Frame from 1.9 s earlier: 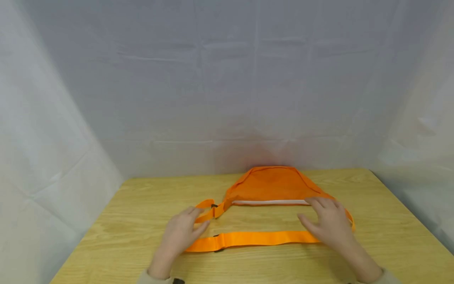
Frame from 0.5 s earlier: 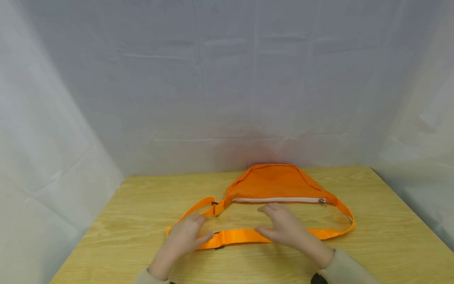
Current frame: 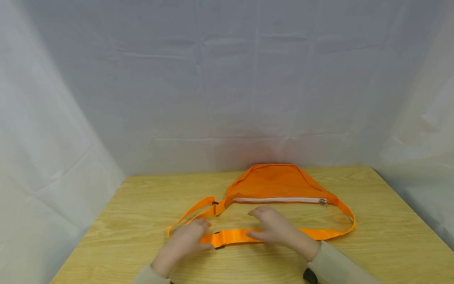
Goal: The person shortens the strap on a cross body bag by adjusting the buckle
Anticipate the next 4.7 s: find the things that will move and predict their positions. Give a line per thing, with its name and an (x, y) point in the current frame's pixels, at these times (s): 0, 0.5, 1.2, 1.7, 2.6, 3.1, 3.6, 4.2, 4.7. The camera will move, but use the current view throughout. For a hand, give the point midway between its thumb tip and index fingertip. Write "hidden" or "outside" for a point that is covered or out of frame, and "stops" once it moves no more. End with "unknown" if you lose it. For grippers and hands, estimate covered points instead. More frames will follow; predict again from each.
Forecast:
left hand: (207, 233) (206, 238) (205, 243) (205, 243) (212, 228) (216, 222) (222, 214) (228, 205) (233, 196)
right hand: (241, 221) (240, 227) (238, 236) (238, 237) (243, 224) (247, 218) (251, 210) (254, 202) (256, 196)

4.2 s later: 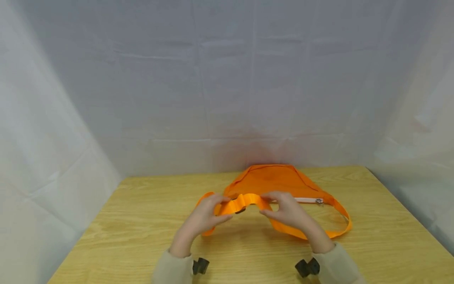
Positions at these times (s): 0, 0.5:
left hand: (226, 206) (231, 196)

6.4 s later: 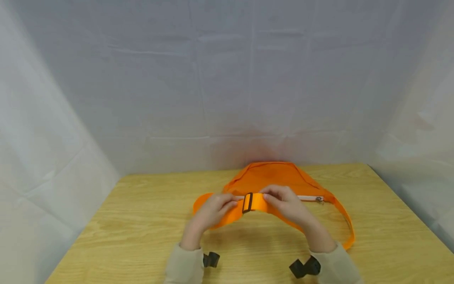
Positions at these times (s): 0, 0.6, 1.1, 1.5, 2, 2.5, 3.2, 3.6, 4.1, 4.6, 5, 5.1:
left hand: (234, 200) (245, 198) (244, 201) (247, 201) (248, 201) (249, 202) (251, 204) (251, 205) (252, 207) (247, 200) stops

